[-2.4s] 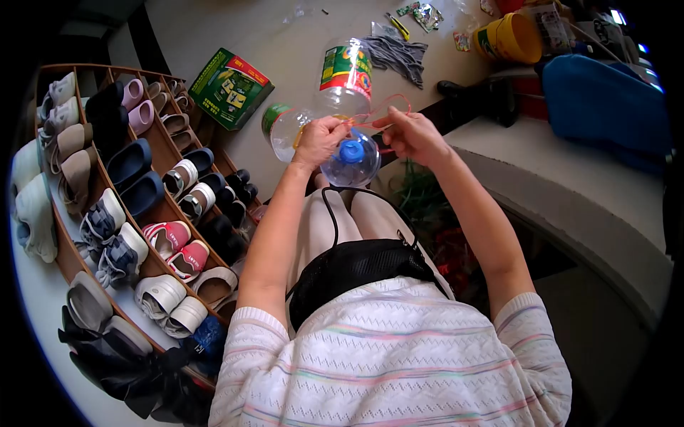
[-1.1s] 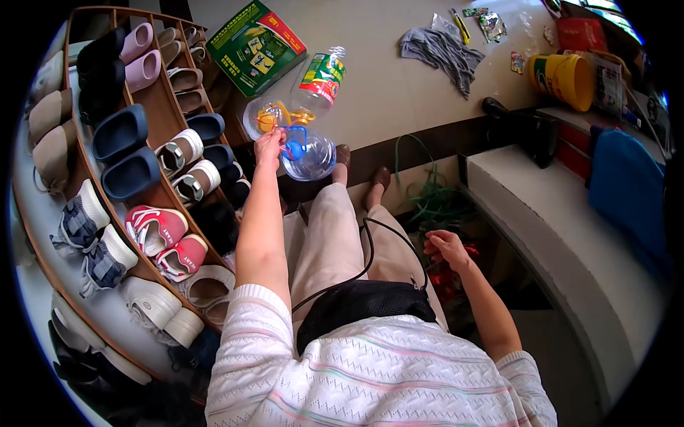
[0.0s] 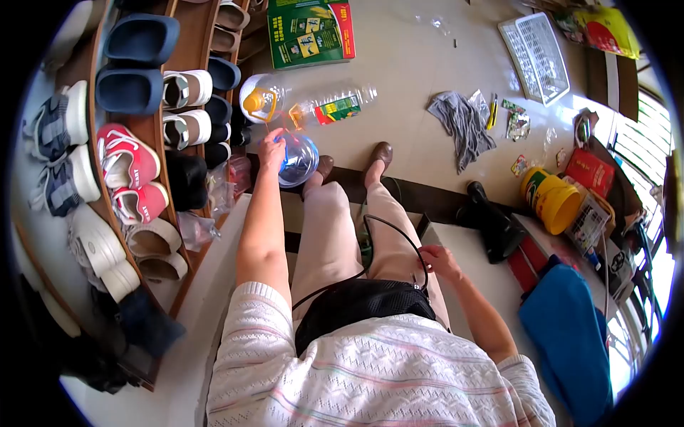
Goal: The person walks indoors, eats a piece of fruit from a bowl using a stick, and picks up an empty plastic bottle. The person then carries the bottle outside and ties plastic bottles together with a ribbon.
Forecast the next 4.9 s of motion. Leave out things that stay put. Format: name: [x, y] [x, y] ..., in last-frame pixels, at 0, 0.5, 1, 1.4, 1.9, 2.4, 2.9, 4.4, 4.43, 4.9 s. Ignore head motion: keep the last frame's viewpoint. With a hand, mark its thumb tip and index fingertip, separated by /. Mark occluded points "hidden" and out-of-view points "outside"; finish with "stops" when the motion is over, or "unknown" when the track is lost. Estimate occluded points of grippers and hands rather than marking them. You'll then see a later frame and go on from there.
left hand: [283, 139]/[280, 129] [286, 172]/[275, 160] [289, 160]/[281, 151] [339, 28]/[327, 26] outside outside outside unknown
right hand: [422, 253]/[417, 252] [488, 233]/[481, 231] [554, 142]/[545, 140] [582, 110]/[578, 115] unknown

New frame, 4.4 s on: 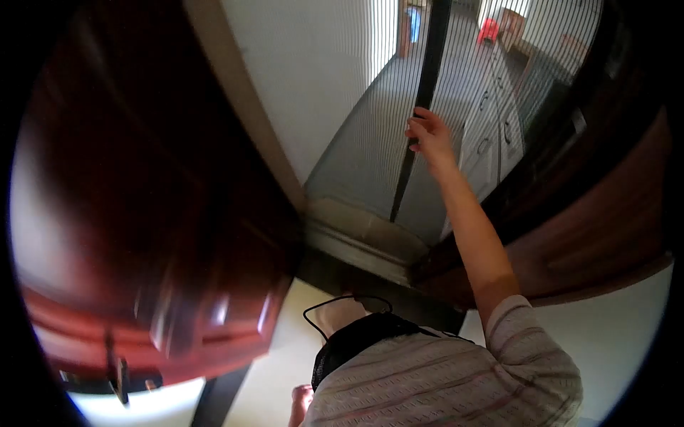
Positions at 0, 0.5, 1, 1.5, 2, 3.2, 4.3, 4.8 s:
striped mesh door curtain with black edges: [422, 112] [416, 52] [352, 21] hidden hidden hidden hidden hidden
left hand: [309, 389]/[310, 388] [290, 161]/[290, 156] [381, 33]/[371, 32] [347, 109]/[344, 113] [380, 60]/[380, 63] [440, 36]/[440, 38] [490, 38]/[490, 39] [500, 36]/[499, 37]
right hand: [404, 122]/[408, 112] [399, 57]/[406, 49] [389, 51]/[386, 53] [429, 59]/[427, 62] [460, 69]/[459, 72] [494, 51]/[493, 52] [532, 56]/[532, 57] [544, 44]/[544, 44]

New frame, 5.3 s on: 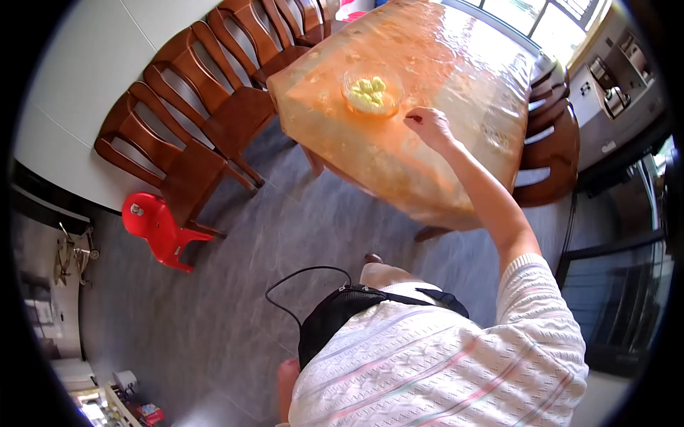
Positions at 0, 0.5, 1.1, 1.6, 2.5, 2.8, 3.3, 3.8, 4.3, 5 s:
thin wooden fruit stick: hidden [388, 100] [392, 89] [433, 74] [391, 86] [384, 86] hidden hidden hidden hidden
pale yellow fruit piece: hidden [376, 103] [377, 90] [422, 87] hidden hidden hidden hidden hidden hidden
left hand: [297, 361]/[295, 359] [311, 355]/[308, 355] [311, 348]/[309, 352] [311, 345]/[309, 349] [316, 351]/[315, 354] [319, 354]/[318, 357] [326, 370]/[325, 371] [294, 372]/[293, 369] [231, 370]/[235, 368] [224, 393]/[226, 391]
right hand: [408, 121]/[410, 119] [393, 99]/[396, 100] [401, 87]/[402, 90] [443, 62]/[441, 66] [398, 83]/[398, 85] [392, 84]/[392, 86] [386, 86]/[390, 88] [384, 73]/[380, 69] [215, 178]/[213, 180] [121, 318]/[121, 318]

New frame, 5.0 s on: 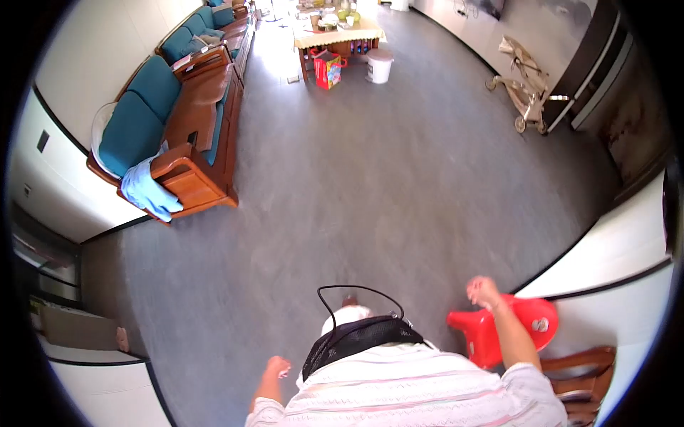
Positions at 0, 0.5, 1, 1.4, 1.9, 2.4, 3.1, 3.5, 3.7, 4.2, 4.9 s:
left hand: [289, 366]/[290, 368] [307, 212]/[310, 212] [311, 166]/[313, 169] [336, 73]/[337, 75] [367, 70]/[368, 72] [377, 31]/[378, 33] [397, 34]/[396, 37] [386, 26]/[386, 28] [383, 24]/[382, 26] [382, 21]/[381, 23] [374, 13]/[372, 13]
right hand: [469, 290]/[468, 290] [489, 236]/[488, 237] [438, 98]/[437, 99] [458, 102]/[458, 104] [446, 46]/[446, 47] [452, 46]/[452, 47] [444, 22]/[443, 23] [436, 18]/[437, 20] [436, 18]/[436, 19] [427, 13]/[427, 15] [427, 11]/[426, 12]

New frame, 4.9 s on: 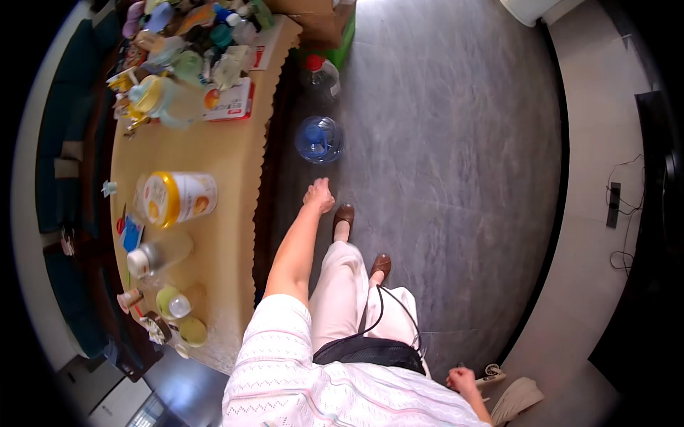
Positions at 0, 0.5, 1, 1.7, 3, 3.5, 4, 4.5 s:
clear plastic bottle with red cap and handle: [321, 80] [321, 80] [321, 80] [320, 76] [349, 212] [321, 392] outside outside
left hand: [326, 195]/[326, 181] [324, 160]/[323, 149] [317, 154]/[317, 151] [306, 69]/[297, 68] [335, 225]/[345, 225] outside outside outside
right hand: [451, 374]/[448, 373] [428, 393]/[425, 395] [448, 336]/[446, 342] [416, 170]/[412, 158] [517, 123]/[516, 122] [400, 195]/[398, 190] [213, 327]/[215, 323] [246, 403]/[246, 401]

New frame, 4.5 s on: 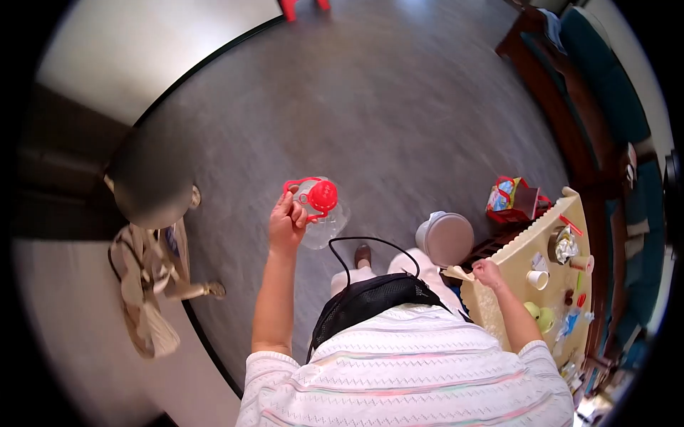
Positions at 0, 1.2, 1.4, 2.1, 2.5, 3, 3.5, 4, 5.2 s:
clear plastic bottle with red cap and handle: [320, 212] outside outside outside outside outside outside outside [551, 9]
left hand: [287, 193]/[297, 188] outside outside outside outside outside outside outside [552, 1]/[553, 2]
right hand: [474, 270]/[474, 267] [503, 52]/[503, 58] [530, 42]/[523, 49] outside/[520, 0] [536, 3]/[535, 5] outside [551, 7]/[550, 9] [569, 11]/[568, 13] [582, 18]/[582, 19]

